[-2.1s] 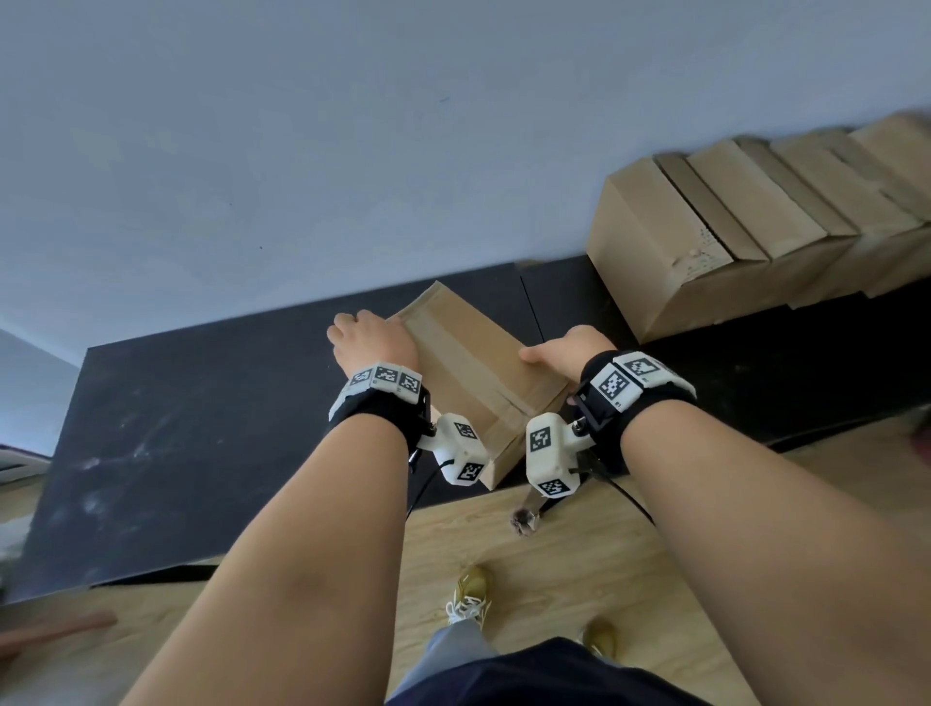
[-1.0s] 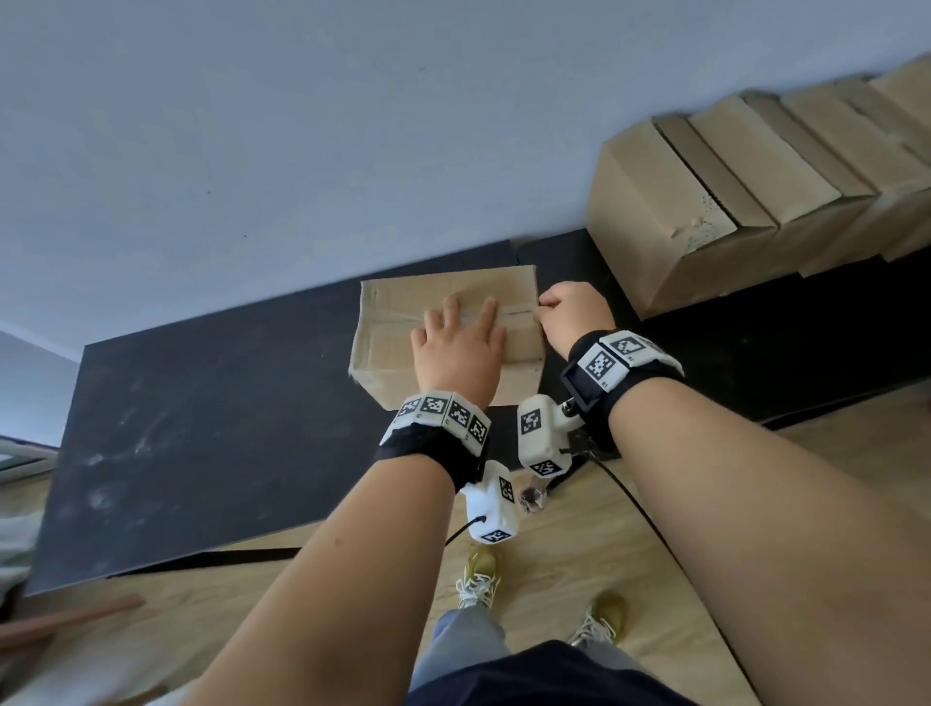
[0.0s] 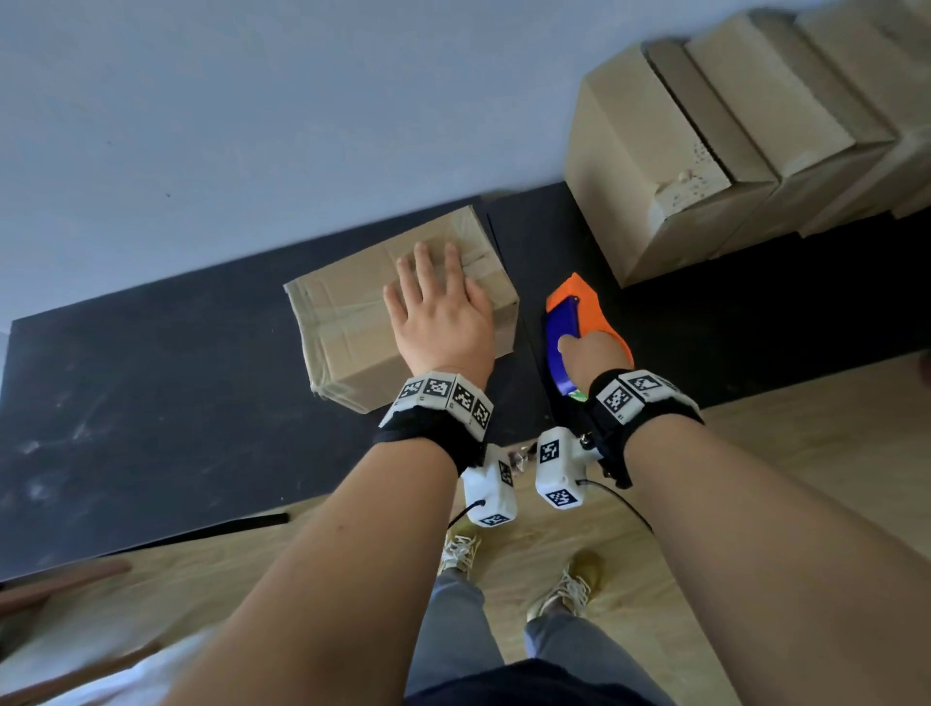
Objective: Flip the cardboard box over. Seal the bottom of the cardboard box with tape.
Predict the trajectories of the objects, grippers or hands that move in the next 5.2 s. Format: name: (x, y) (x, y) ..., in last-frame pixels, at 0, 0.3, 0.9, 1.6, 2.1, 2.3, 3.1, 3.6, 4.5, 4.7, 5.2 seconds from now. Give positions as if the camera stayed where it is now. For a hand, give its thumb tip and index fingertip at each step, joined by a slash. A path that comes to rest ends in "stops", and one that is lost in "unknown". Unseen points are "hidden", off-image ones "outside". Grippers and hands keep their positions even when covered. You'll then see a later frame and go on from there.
orange and blue tape dispenser: (582, 333) (580, 274) (543, 244) (542, 268) (555, 288) (546, 285) (549, 298) (544, 297) (577, 349) (590, 363) (577, 371)
left hand: (466, 281)/(448, 248) (459, 255)/(449, 226) (474, 181)/(488, 215) (461, 230)/(470, 228) (432, 153)/(436, 155) (430, 149)/(434, 150) (458, 192)/(459, 205) (458, 209)/(468, 207) (458, 249)/(469, 210) (457, 251)/(469, 209) (497, 260)/(473, 215)
right hand: (570, 336)/(577, 361) (575, 241)/(584, 281) (547, 194)/(558, 247) (539, 226)/(553, 265) (541, 250)/(566, 284) (525, 241)/(558, 279) (542, 260)/(573, 286) (530, 255)/(561, 286) (569, 313)/(590, 338) (591, 329)/(606, 349) (577, 340)/(597, 357)

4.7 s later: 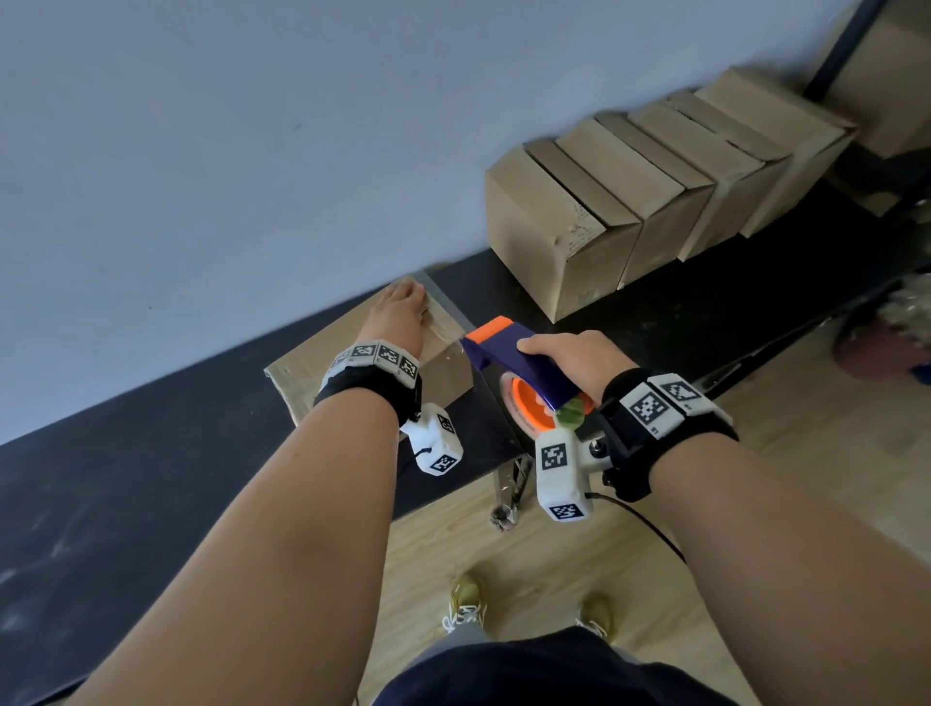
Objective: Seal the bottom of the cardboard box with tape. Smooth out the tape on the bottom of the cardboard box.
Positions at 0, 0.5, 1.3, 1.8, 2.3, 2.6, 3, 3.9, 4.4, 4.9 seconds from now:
taped cardboard box: (372, 358) (372, 358) (372, 358) (372, 358) (372, 358) (372, 358) (368, 340) (391, 384) (393, 373) (389, 382)
left hand: (409, 310)/(413, 277) (442, 311)/(417, 281) (446, 314)/(415, 282) (447, 313)/(415, 282) (446, 312)/(414, 282) (447, 312)/(415, 281) (440, 304)/(427, 278) (376, 329)/(331, 323) (370, 341)/(342, 313) (352, 326)/(349, 308)
right hand: (521, 345)/(540, 362) (514, 358)/(535, 371) (509, 331)/(522, 349) (514, 361)/(536, 355) (522, 346)/(539, 356) (524, 376)/(526, 348) (516, 361)/(524, 373) (448, 319)/(444, 306) (444, 325)/(428, 311) (440, 307)/(438, 301)

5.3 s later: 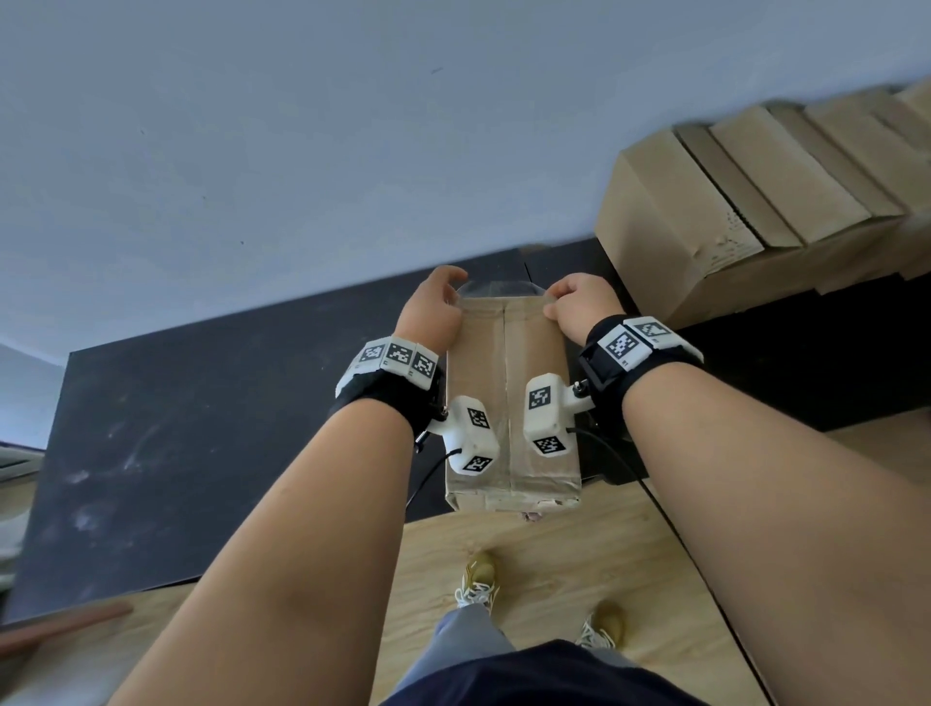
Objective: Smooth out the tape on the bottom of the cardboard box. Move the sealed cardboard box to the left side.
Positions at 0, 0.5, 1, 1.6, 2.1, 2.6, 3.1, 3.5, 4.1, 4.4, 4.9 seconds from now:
taped cardboard box: (509, 393) (509, 393) (511, 396) (510, 396) (444, 357) (337, 311) (345, 302) (350, 303) (335, 307) stops
orange and blue tape dispenser: hidden hidden hidden hidden hidden (611, 362) (611, 362) (611, 362) (611, 362) (611, 362) (636, 379)
left hand: (448, 312)/(464, 279) (453, 307)/(481, 289) (491, 308)/(479, 302) (472, 304)/(437, 286) (391, 338)/(397, 340) (280, 314)/(289, 287) (314, 260)/(313, 219) (335, 252)/(330, 219) (441, 251)/(449, 219) (524, 311)/(524, 289) (550, 335)/(551, 315)
right hand: (557, 309)/(544, 297) (558, 310)/(530, 294) (534, 307)/(531, 300) (537, 330)/(574, 298) (493, 336)/(494, 322) (381, 308)/(367, 267) (379, 293)/(366, 255) (376, 291)/(366, 251) (537, 309)/(547, 301) (619, 375)/(632, 372) (616, 389)/(618, 399)

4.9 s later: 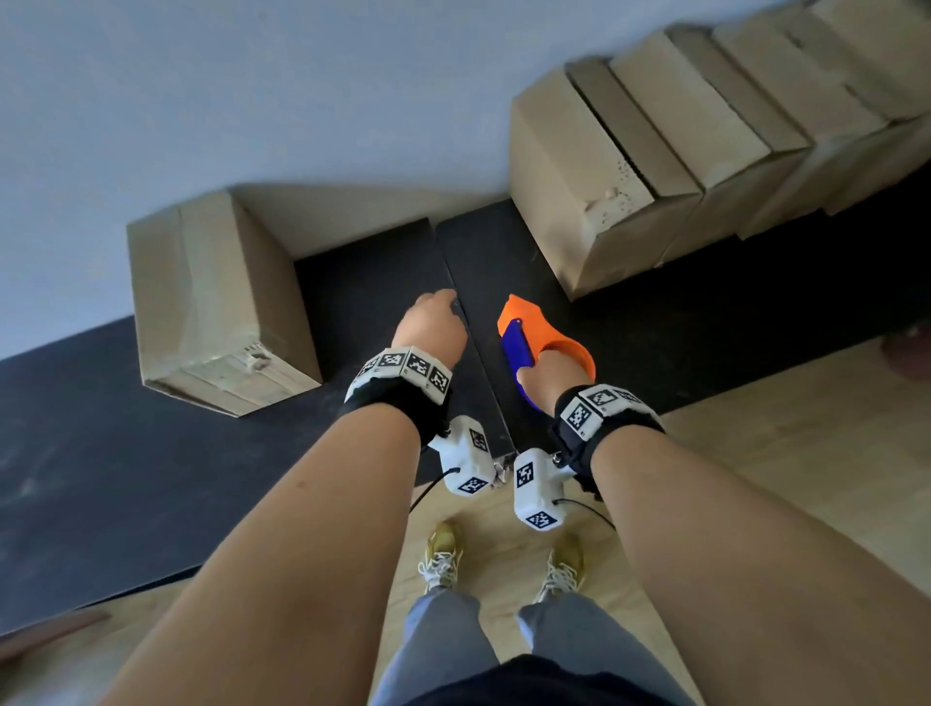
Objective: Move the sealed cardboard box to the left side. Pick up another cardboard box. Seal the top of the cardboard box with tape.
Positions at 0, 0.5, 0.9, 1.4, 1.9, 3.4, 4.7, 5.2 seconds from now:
orange and blue tape dispenser: (540, 351) (653, 330) (713, 290) (766, 250) (712, 193) (641, 204) (643, 202) (633, 213)
cardboard box with scuffed flap: (596, 175) (596, 175) (581, 182) (564, 237) (566, 261) stops
left hand: (445, 313)/(450, 290) (629, 230)/(630, 146) (588, 260)/(624, 188) (596, 300)/(623, 242) (597, 150)/(600, 173) (560, 119)/(560, 150) (543, 102)/(542, 108) (504, 87)/(516, 94)
right hand: (520, 363)/(526, 373) (647, 306)/(666, 334) (720, 263)/(720, 302) (786, 211)/(774, 260) (728, 151)/(718, 200) (649, 168)/(656, 200) (648, 161)/(662, 195) (625, 166)/(646, 203)

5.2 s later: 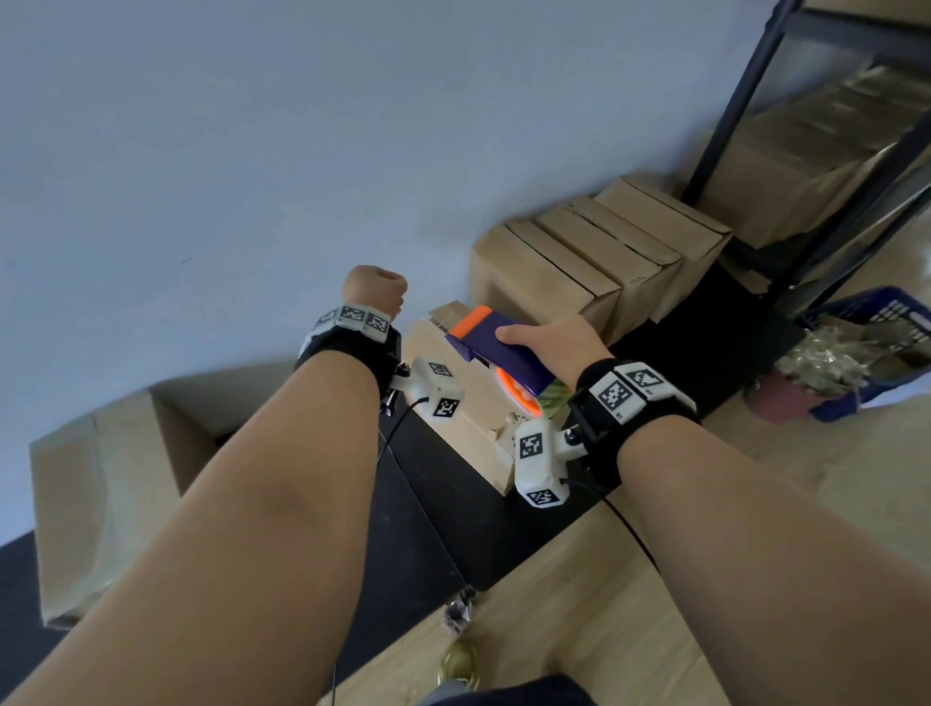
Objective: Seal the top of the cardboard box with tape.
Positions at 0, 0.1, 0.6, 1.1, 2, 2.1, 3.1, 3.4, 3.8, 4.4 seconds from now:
orange and blue tape dispenser: (509, 362) (504, 360) (499, 368) (499, 370) (511, 378) (526, 388) (555, 414) (555, 412) (567, 415) (587, 435)
left hand: (395, 283)/(405, 288) (397, 284)/(408, 290) (404, 308)/(413, 310) (413, 337)/(414, 334) (417, 356)/(436, 321) (417, 356)/(438, 321) (480, 374)/(475, 343) (493, 402)/(485, 366) (503, 398)/(511, 362) (502, 391)/(511, 360)
right hand: (494, 333)/(517, 353) (492, 330)/(519, 349) (489, 338)/(518, 353) (485, 341)/(516, 353) (496, 348)/(519, 361) (514, 358)/(541, 371) (544, 384)/(566, 396) (549, 387)/(571, 400) (555, 394)/(570, 409) (577, 411)/(587, 422)

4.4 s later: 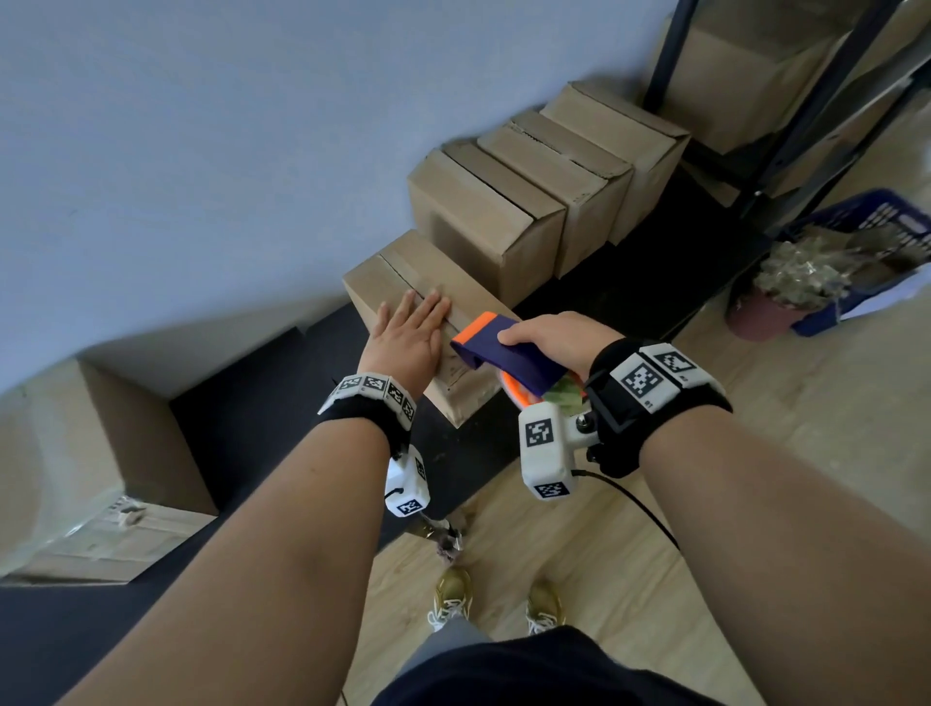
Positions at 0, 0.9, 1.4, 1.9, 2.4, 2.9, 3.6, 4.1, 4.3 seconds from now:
orange and blue tape dispenser: (514, 361) (544, 390) (559, 377) (562, 377) (548, 388) (544, 385) (554, 404) (536, 383) (537, 380)
left hand: (436, 326)/(445, 293) (467, 386)/(459, 309) (485, 354)/(462, 298) (481, 354)/(462, 298) (480, 355)/(466, 300) (487, 333)/(467, 296) (497, 336)/(474, 299) stops
right hand: (500, 336)/(516, 348) (530, 370)/(545, 381) (550, 358)/(560, 370) (552, 353)/(563, 369) (540, 367)/(561, 385) (535, 365)/(559, 383) (547, 382)/(572, 388) (522, 364)/(542, 373) (529, 363)/(535, 377)

